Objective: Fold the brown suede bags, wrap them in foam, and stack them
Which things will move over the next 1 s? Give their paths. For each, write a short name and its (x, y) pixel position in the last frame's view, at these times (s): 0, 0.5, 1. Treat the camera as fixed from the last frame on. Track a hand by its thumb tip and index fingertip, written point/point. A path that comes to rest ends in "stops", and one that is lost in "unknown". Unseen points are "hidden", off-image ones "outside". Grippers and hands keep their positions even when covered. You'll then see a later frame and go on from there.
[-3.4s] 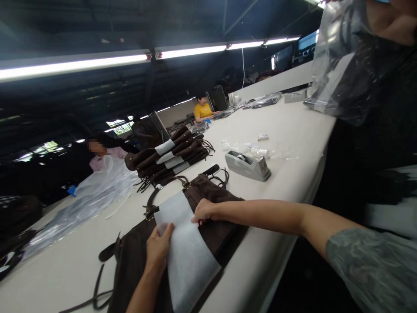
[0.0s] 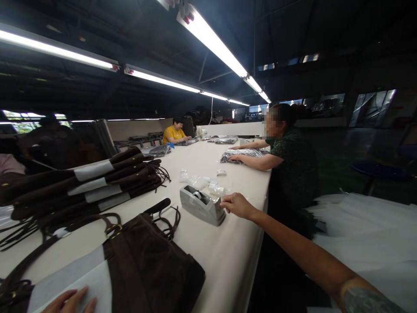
piece of clear tape: (218, 202) (125, 249) (87, 283)
right hand: (222, 205)/(224, 210) (122, 251)/(123, 262) (83, 273)/(79, 279)

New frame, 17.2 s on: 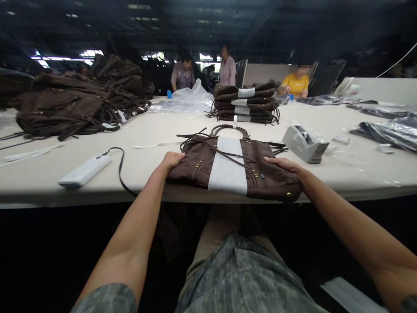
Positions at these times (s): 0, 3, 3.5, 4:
brown suede bag: (231, 165) (241, 90) stops
wide white foam sheet: (229, 165) (246, 94) stops
left hand: (187, 154)/(184, 160) (204, 89)/(202, 93) unknown
right hand: (264, 161)/(260, 166) (283, 80)/(285, 81) unknown

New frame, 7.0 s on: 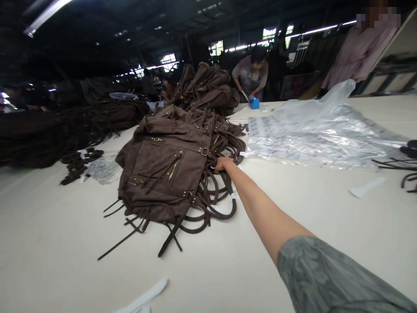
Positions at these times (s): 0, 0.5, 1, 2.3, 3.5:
pile of brown suede bags: (173, 165) (175, 181) (193, 213) (220, 229) (221, 229)
bunch of thin white strips: (143, 300) (143, 300) outside outside outside
right hand: (217, 173)/(219, 164) (227, 186)/(228, 182) (268, 216)/(262, 212) (290, 234)/(283, 232) (290, 233)/(280, 230)

